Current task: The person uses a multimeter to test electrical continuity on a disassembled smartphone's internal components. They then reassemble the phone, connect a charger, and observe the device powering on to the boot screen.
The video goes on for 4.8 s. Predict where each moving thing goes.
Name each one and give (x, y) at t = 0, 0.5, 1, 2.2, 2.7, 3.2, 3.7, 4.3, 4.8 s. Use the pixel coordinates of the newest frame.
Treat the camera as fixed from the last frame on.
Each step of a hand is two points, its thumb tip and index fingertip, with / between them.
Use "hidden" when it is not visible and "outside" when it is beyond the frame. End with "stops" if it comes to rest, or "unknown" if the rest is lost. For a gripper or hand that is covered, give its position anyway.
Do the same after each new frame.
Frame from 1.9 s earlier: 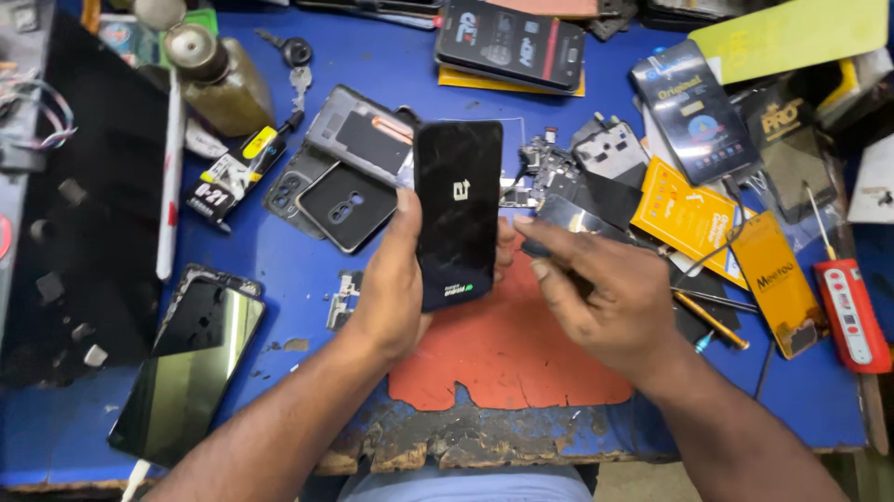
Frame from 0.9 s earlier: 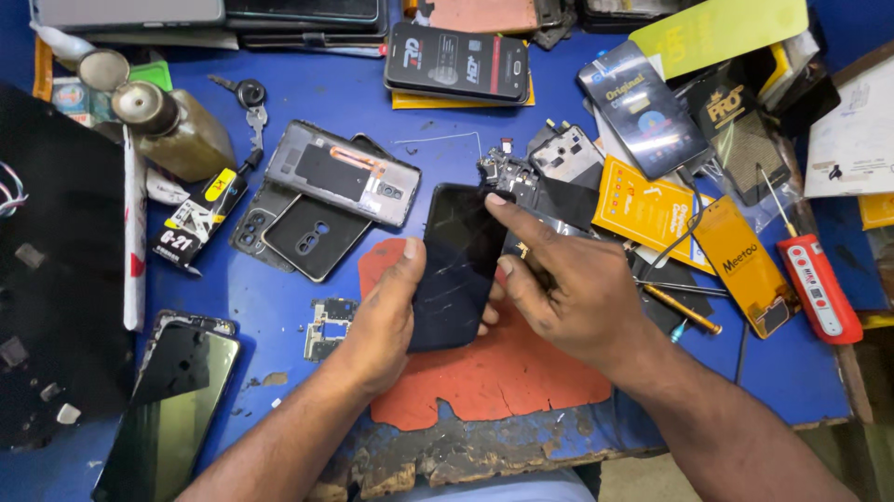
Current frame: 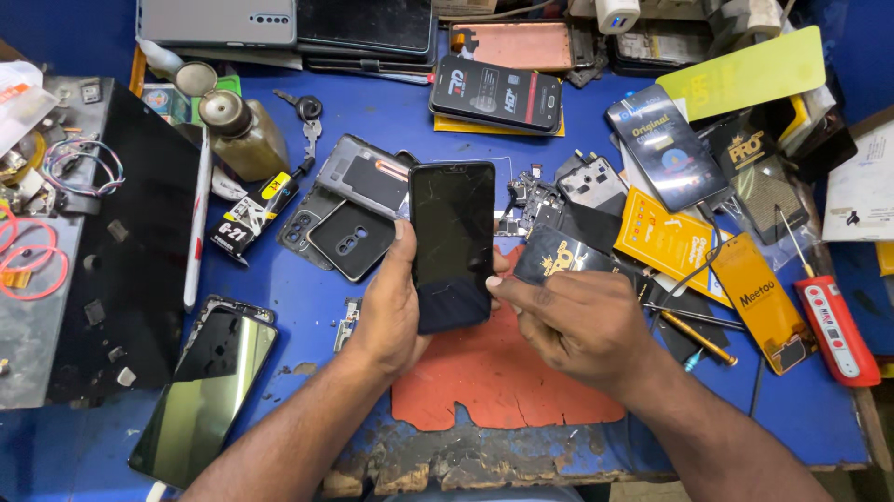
black smartphone with cracked screen and exposed back: (453, 247) (453, 245) (456, 240) (464, 255) (470, 259) (477, 273) (481, 278) (481, 280) (488, 257)
left hand: (398, 220)/(479, 228) (398, 220)/(478, 226) (395, 218)/(480, 225) (401, 239)/(492, 223) (495, 294)/(420, 184) (499, 324)/(427, 177) (500, 338)/(438, 184) (503, 335)/(443, 190) (503, 311)/(435, 190)
right hand: (522, 300)/(497, 280) (520, 296)/(497, 276) (522, 289)/(501, 274) (496, 319)/(478, 289) (512, 299)/(510, 265) (491, 336)/(484, 276) (497, 340)/(501, 270) (491, 337)/(488, 264) (515, 304)/(501, 248)

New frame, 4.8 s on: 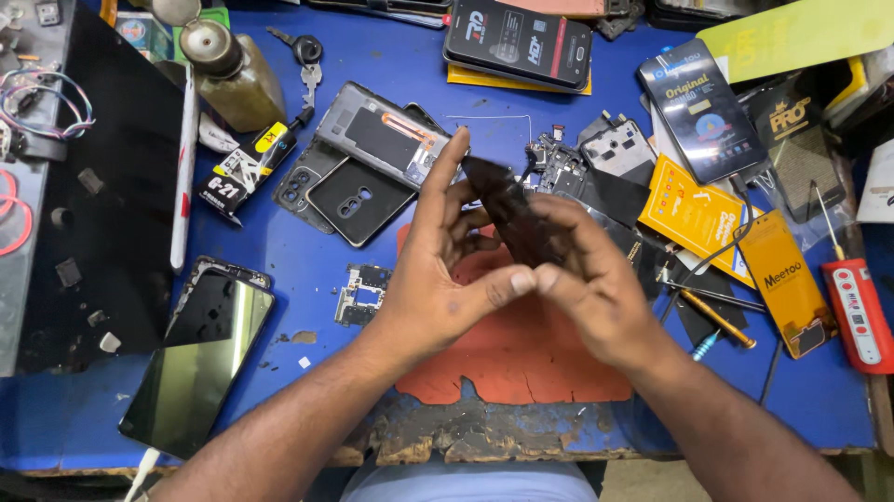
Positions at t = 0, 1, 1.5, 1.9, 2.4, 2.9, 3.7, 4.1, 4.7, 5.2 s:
black smartphone with cracked screen and exposed back: (511, 218) (534, 213) (534, 209) (533, 212) (508, 239) (512, 246) (523, 243) (489, 230) (493, 232) (501, 250)
left hand: (527, 280)/(455, 135) (489, 255)/(458, 129) (489, 251)/(459, 124) (490, 252)/(461, 129) (518, 292)/(459, 139) (521, 308)/(468, 150) (508, 268)/(458, 150) (507, 263)/(446, 159) (512, 273)/(452, 163) (504, 307)/(457, 163)
right hand: (539, 272)/(524, 207) (601, 204)/(535, 179) (605, 201)/(538, 177) (605, 204)/(536, 177) (515, 293)/(525, 214) (499, 304)/(519, 225) (565, 263)/(518, 213) (532, 283)/(507, 228) (525, 286)/(507, 229) (492, 308)/(514, 228)

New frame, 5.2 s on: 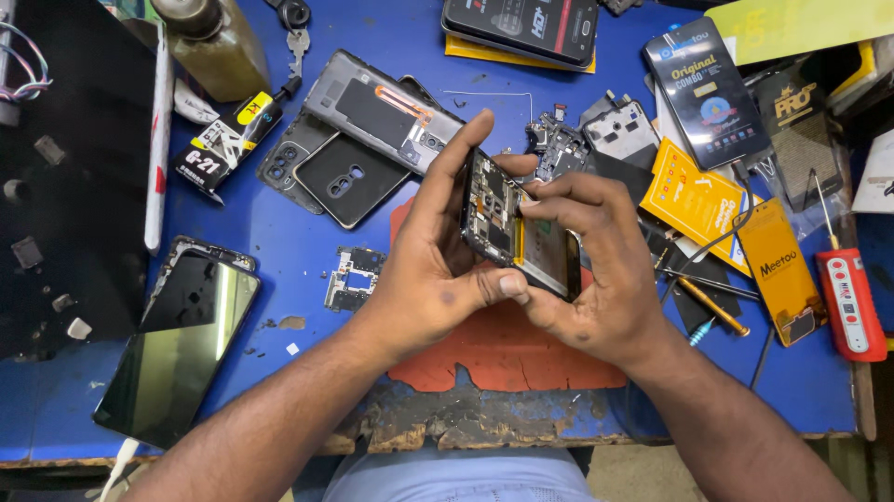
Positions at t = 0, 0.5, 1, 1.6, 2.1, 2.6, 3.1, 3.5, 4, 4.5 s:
black smartphone with cracked screen and exposed back: (520, 227) (508, 263) (506, 274) (497, 279) (498, 274) (495, 269) stops
left hand: (525, 291)/(475, 127) (476, 221)/(510, 151) (503, 233)/(529, 180) (487, 227)/(527, 253) (467, 213)/(526, 235) (462, 206)/(523, 185) (457, 205)/(513, 171) (457, 204)/(506, 171) (464, 212)/(502, 172) (465, 211)/(488, 170)
right hand: (504, 288)/(534, 203) (539, 247)/(550, 223) (535, 262)/(544, 240) (527, 269)/(539, 250) (532, 282)/(549, 260) (543, 267)/(547, 248) (536, 265)/(522, 237) (524, 264)/(511, 238) (524, 260)/(510, 236) (513, 278)/(500, 234)

